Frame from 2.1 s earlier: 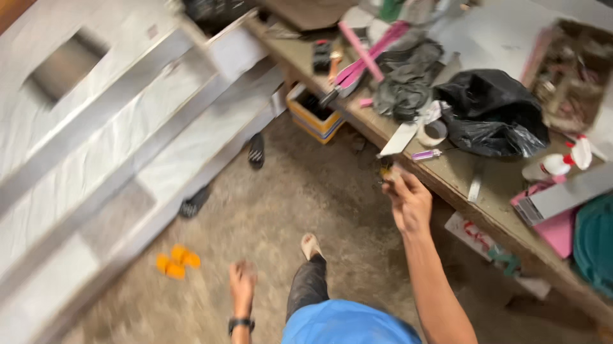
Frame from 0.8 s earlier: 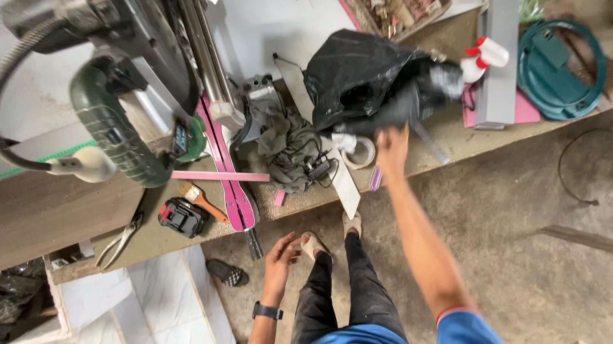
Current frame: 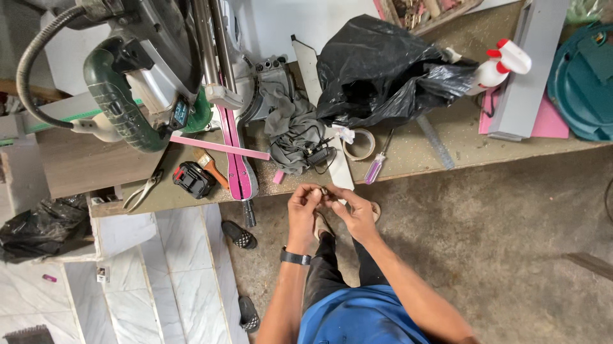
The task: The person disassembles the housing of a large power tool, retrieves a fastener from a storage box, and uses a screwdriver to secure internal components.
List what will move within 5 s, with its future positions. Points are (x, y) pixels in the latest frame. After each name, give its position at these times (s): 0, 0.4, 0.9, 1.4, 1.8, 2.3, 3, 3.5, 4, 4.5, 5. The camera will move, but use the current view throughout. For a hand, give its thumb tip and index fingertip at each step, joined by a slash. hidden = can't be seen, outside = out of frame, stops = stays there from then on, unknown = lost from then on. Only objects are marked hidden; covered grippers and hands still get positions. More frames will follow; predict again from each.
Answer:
purple-handled screwdriver: (375, 167) (381, 166) (446, 207) (411, 215) (449, 239) (496, 290) (452, 331) (464, 262) (526, 207) (555, 185) (602, 92)
small metal bolt assembly: (324, 192) (311, 180) (352, 117) hidden hidden hidden hidden hidden hidden hidden hidden
left hand: (321, 195)/(321, 193) (307, 182)/(314, 176) (347, 117)/(358, 110) (354, 180)/(356, 181) (397, 180)/(391, 189) (513, 273)/(505, 278) (469, 296)/(455, 296) (464, 214)/(460, 225) (440, 49)/(426, 68) (418, 18)/(409, 33) (399, 25)/(408, 15)
right hand: (331, 207)/(328, 192) (371, 179)/(390, 167) (454, 209)/(439, 223) (412, 210)/(409, 214) (449, 251)/(448, 232) (484, 305)/(493, 285) (472, 329)/(441, 297) (468, 274)/(458, 234) (528, 211)/(516, 194) (562, 184)/(553, 178) (610, 87)/(612, 78)

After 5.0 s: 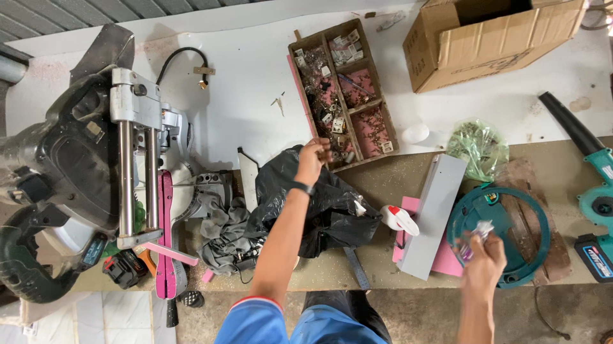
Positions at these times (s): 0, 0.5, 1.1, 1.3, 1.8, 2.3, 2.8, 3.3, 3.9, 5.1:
purple-handled screwdriver: (474, 241) (466, 210) (472, 207) (471, 209) (470, 215) (468, 220) stops
small metal fastener: (325, 153) (305, 161) (372, 206) (432, 237) (409, 262) (389, 257) (382, 204) (393, 184) (410, 189) (421, 225)
left hand: (323, 151)/(330, 145) (305, 169)/(308, 161) (370, 213)/(370, 200) (430, 242)/(433, 234) (421, 281)/(416, 273) (394, 273)/(386, 262) (379, 209)/(384, 232) (394, 207)/(386, 201) (414, 211)/(404, 203) (434, 243)/(416, 240)
right hand: (476, 242)/(479, 233) (457, 217)/(476, 211) (460, 202)/(483, 190) (444, 201)/(412, 200) (411, 255)/(414, 266) (399, 276)/(399, 288) (403, 215)/(391, 213) (402, 216)/(408, 224) (418, 212)/(402, 205) (419, 239)/(418, 243)

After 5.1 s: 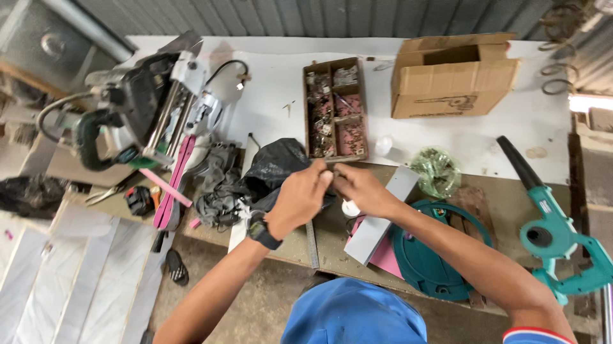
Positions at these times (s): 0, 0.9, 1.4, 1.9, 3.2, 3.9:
purple-handled screwdriver: (408, 232) (408, 232) (408, 232) (408, 232) (408, 232) (416, 217)
small metal fastener: (331, 169) (331, 148) (347, 135) (369, 122) (325, 97) (338, 176)
left hand: (329, 173)/(327, 181) (326, 154)/(330, 153) (346, 143)/(341, 150) (358, 122)/(353, 138) (308, 92)/(310, 106) (342, 178)/(331, 180)
right hand: (331, 183)/(332, 189) (332, 167)/(340, 168) (348, 152)/(352, 158) (369, 143)/(370, 141) (322, 106)/(336, 110) (415, 212)/(410, 212)

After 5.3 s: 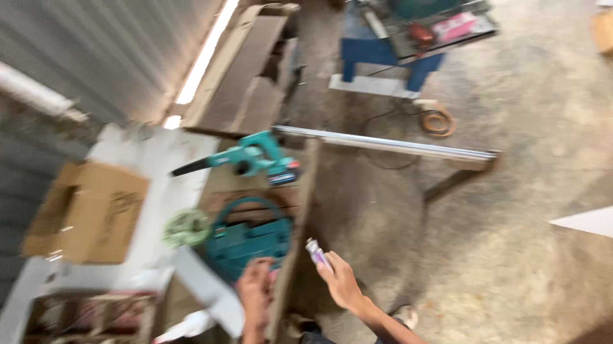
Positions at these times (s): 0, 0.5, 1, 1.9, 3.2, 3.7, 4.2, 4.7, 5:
purple-handled screwdriver: (318, 255) (495, 221) (576, 118) outside outside outside outside outside outside
small metal fastener: hidden (509, 220) (588, 103) outside outside outside outside hidden hidden
left hand: (270, 284)/(272, 270) (518, 227)/(519, 216) (599, 109)/(593, 106) outside outside outside outside outside outside
right hand: (320, 266)/(324, 276) (513, 219)/(499, 218) (597, 108)/(583, 110) outside outside outside outside (399, 20)/(404, 21) (403, 33)/(403, 38)

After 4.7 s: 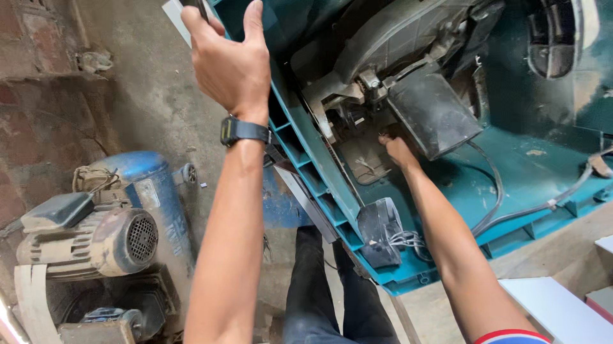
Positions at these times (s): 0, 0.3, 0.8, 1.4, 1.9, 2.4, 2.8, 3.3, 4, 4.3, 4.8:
purple-handled screwdriver: (201, 10) (206, 15) hidden hidden hidden hidden hidden hidden hidden hidden (417, 194)
left hand: (257, 7)/(215, 35) (258, 11)/(222, 43) (249, 10)/(220, 33) (248, 10)/(223, 38) (247, 13)/(222, 43) (247, 15)/(228, 45) (246, 21)/(232, 41) (244, 18)/(234, 40) (250, 12)/(227, 42) (250, 18)/(234, 35) (380, 131)/(400, 145)
right hand: (376, 139)/(387, 150) (382, 146)/(381, 149) (375, 136)/(375, 133) (375, 137)/(373, 136) (375, 139)/(374, 131) (382, 145)/(379, 145) (380, 146)/(382, 146) (377, 133)/(378, 140) (380, 129)/(374, 140) (379, 136)/(379, 142) (418, 220)/(412, 180)

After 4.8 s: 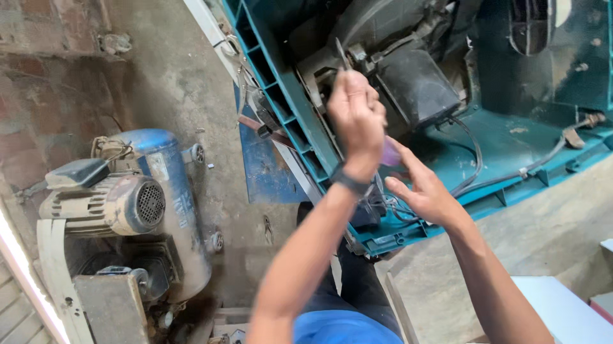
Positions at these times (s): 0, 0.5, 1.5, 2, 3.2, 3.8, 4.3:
purple-handled screwdriver: (381, 143) (390, 156) (390, 153) (399, 150) (400, 157) (397, 144) (399, 149)
left hand: (349, 84)/(367, 98) (392, 134)/(399, 132) (387, 130)/(392, 129) (388, 131)/(387, 135) (387, 127)/(386, 132) stops
right hand: (390, 178)/(389, 143) (389, 174)/(399, 171) (392, 165)/(395, 164) (398, 152)/(407, 165) (396, 144)/(393, 163) (386, 136)/(389, 154) (389, 147)/(404, 163)

